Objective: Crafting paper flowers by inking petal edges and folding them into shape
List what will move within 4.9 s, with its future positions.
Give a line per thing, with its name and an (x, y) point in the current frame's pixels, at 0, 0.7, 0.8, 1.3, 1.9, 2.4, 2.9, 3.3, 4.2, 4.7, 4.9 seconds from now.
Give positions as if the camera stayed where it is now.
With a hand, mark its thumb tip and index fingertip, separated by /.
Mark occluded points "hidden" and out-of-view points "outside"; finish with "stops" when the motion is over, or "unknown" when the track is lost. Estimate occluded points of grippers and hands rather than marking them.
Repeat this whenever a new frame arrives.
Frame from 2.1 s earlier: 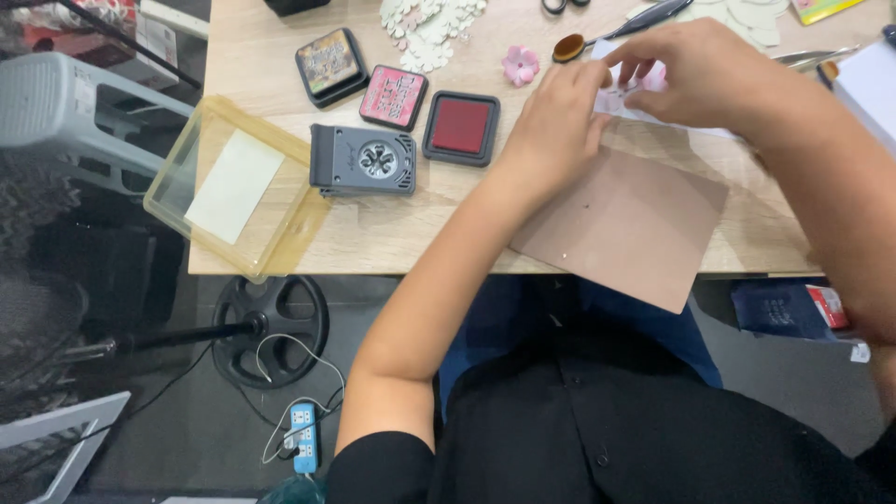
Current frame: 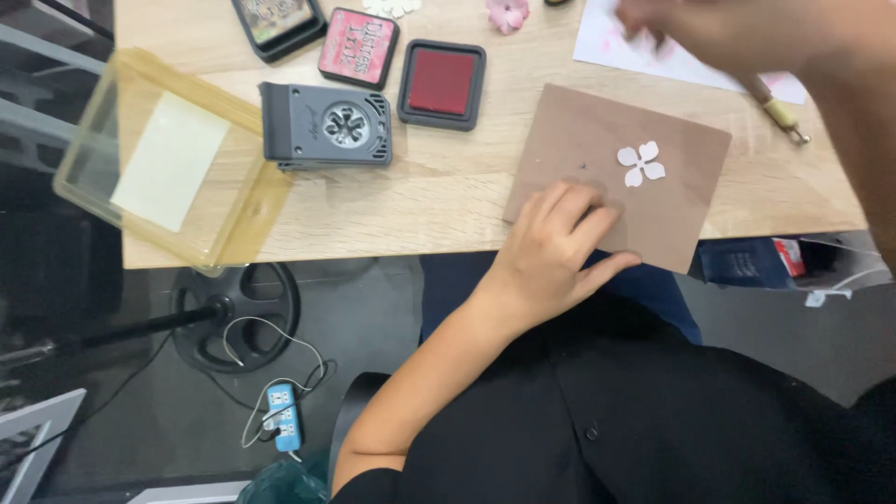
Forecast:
left hand: (640, 258)/(609, 219) (661, 264)/(634, 177) (662, 265)/(633, 177) (661, 266)/(632, 178) (661, 266)/(626, 185) (659, 264)/(621, 188) (657, 255)/(613, 200) (657, 258)/(615, 202) (662, 258)/(641, 171) (662, 260)/(641, 173) (646, 216)/(623, 170)
right hand: (654, 41)/(651, 63) (652, 151)/(641, 153) (654, 152)/(645, 155) (655, 156)/(645, 157) (651, 171)/(635, 164) (690, 180)/(638, 157) (670, 167)/(672, 175) (632, 171)/(672, 172) (670, 168)/(656, 167) (639, 175)/(645, 155) (641, 183)/(650, 162)

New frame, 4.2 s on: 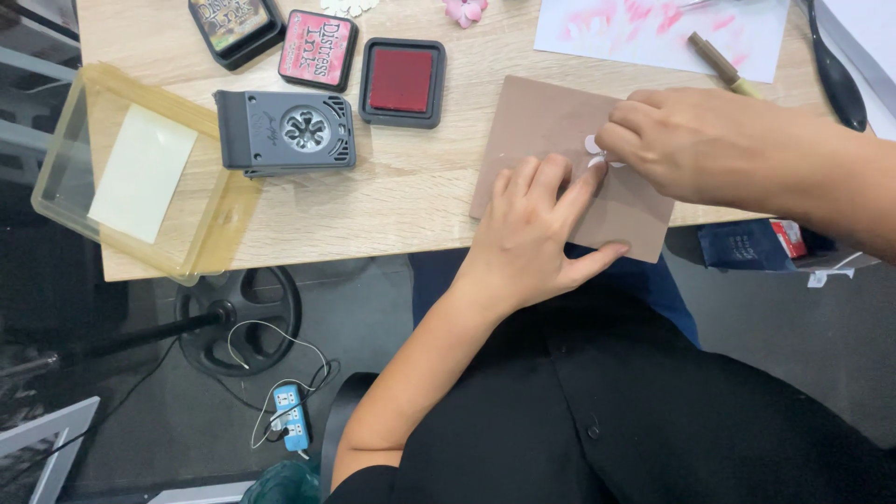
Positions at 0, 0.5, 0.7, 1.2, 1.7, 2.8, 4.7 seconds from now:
small four-petal paper flower: (599, 151) (597, 152) (598, 158) (601, 159) (591, 126) (570, 147) (585, 27)
left hand: (627, 247)/(601, 159) (628, 249)/(602, 161) (606, 205)/(582, 159) (596, 153)/(580, 155) (594, 151)/(569, 131) (558, 151)/(565, 134) (574, 36)/(583, 33)
right hand: (639, 154)/(626, 153) (608, 162)/(615, 142) (610, 170)/(620, 148) (646, 149)/(624, 155) (604, 114)/(594, 108) (726, 63)/(721, 55) outside

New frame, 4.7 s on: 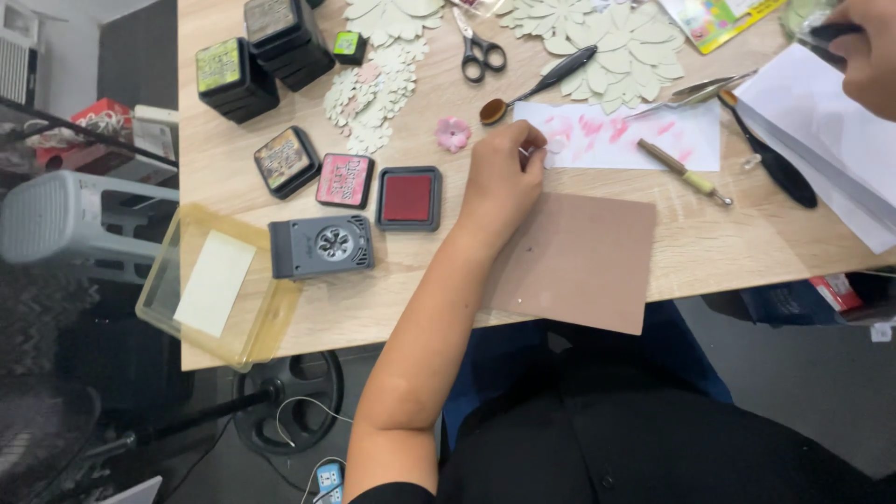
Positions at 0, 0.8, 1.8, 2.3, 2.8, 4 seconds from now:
black oval blending brush: (539, 85) (519, 66) (600, 85) (592, 108) (587, 105) (599, 137)
left hand: (536, 151)/(543, 148) (438, 253)/(433, 248) (539, 213)/(518, 175) (563, 191)/(533, 153) (571, 202)/(532, 151) (564, 197)/(535, 150)
right hand: (834, 44)/(822, 27) (533, 83)/(527, 78) (601, 91)/(585, 79) (598, 112)/(578, 105) (591, 112)/(570, 106) (617, 134)/(592, 127)

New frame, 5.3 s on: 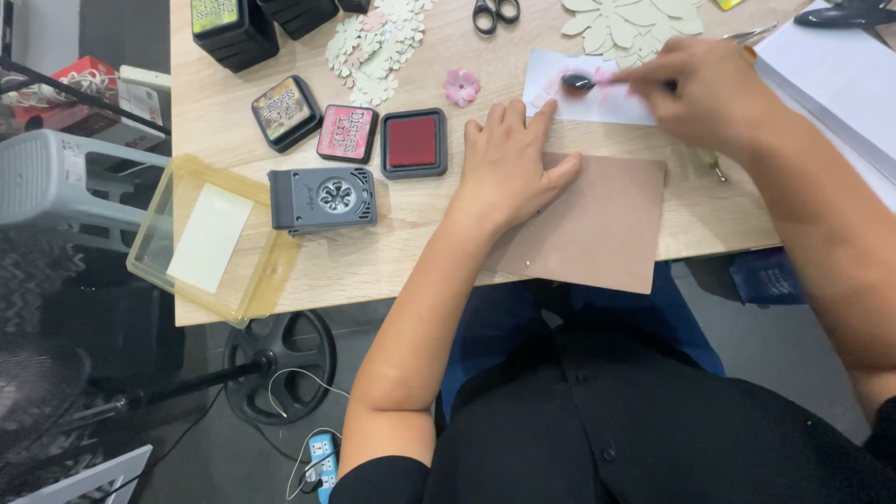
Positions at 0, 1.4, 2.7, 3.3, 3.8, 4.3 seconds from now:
black oval blending brush: (620, 83) (617, 100) (590, 74) outside outside outside
left hand: (578, 157)/(550, 103) (575, 157)/(551, 105) (567, 137)/(549, 107) (553, 123)/(566, 86) (545, 118)/(566, 105) (539, 82)/(531, 89)
right hand: (641, 81)/(618, 72) (638, 97)/(613, 92) (612, 61)/(587, 59) outside outside outside

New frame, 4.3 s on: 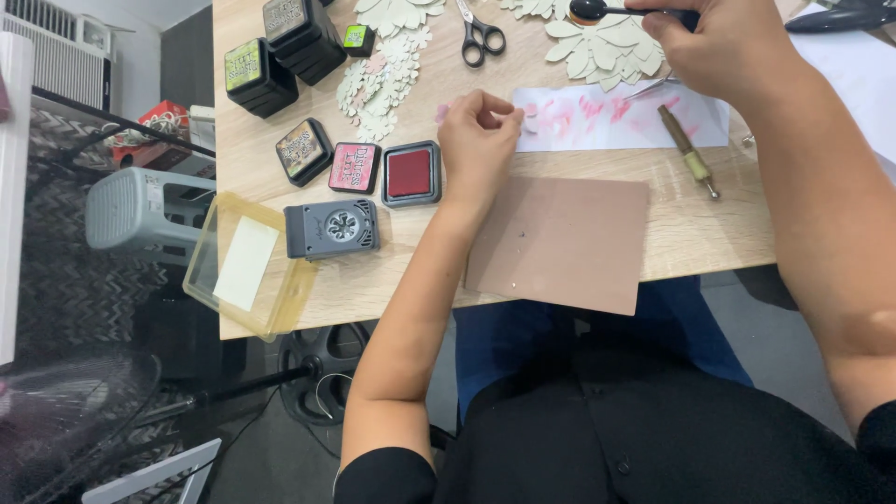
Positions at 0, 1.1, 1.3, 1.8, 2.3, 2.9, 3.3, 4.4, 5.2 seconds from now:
black oval blending brush: (634, 11) (604, 85) (593, 87) (591, 84) (576, 99) (448, 138) (603, 86) (583, 84) (595, 86)
left hand: (521, 111)/(513, 118) (527, 151)/(524, 125) (524, 155)/(526, 136) (522, 163)/(526, 136) (520, 164)/(526, 135) (522, 173)/(514, 168) (525, 170)/(525, 131) stops
right hand: (653, 20)/(631, 10) (613, 91)/(596, 85) (598, 90)/(581, 80) (593, 92)/(580, 88) (594, 98)/(577, 97) (463, 130)/(436, 134) (615, 80)/(604, 79) (595, 90)/(577, 90) (604, 90)/(585, 88)

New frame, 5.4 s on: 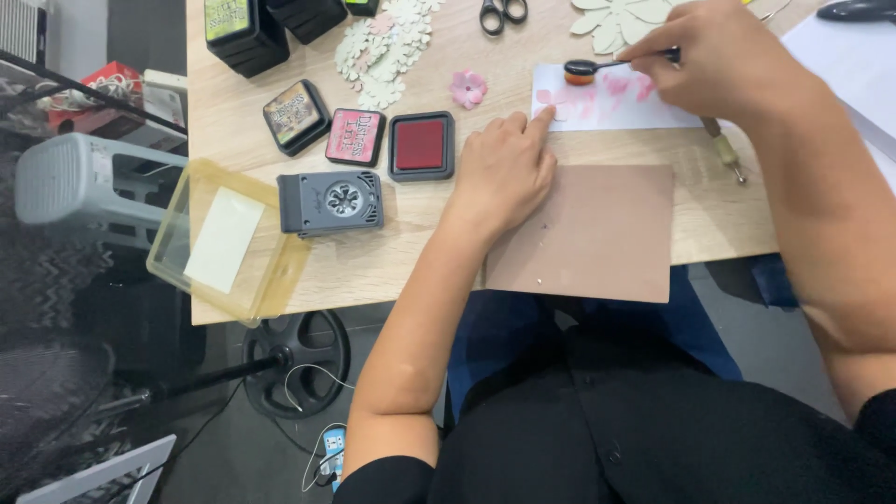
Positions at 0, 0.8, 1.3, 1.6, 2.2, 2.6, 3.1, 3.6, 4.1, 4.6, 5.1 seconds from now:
small four-petal paper flower: (553, 104) (551, 103) (553, 105) (548, 104) (551, 106) (552, 105) (553, 105) (550, 105) (553, 106) (561, 140) (570, 134)
black oval blending brush: (622, 62) (625, 71) (612, 64) (593, 76) (618, 69) (622, 66) (612, 70) (604, 69) (632, 59) (678, 4) (683, 4)
left hand: (543, 148)/(545, 106) (543, 149)/(546, 106) (542, 148)/(547, 107) (541, 149)/(545, 107) (541, 148)/(545, 107) (542, 149)/(546, 107) (541, 149)/(546, 108) (540, 149)/(545, 108) (536, 138)/(547, 112) (525, 128)/(547, 108) (560, 142)/(584, 110)
right hand: (633, 67)/(613, 65) (640, 74)/(622, 71) (620, 71)/(603, 65) (620, 69)/(599, 65) (633, 75)/(613, 72) (632, 76)/(613, 74) (627, 68)/(609, 67) (620, 71)/(603, 68) (649, 51)/(633, 50) (693, 11)/outside (700, 5)/(735, 26)

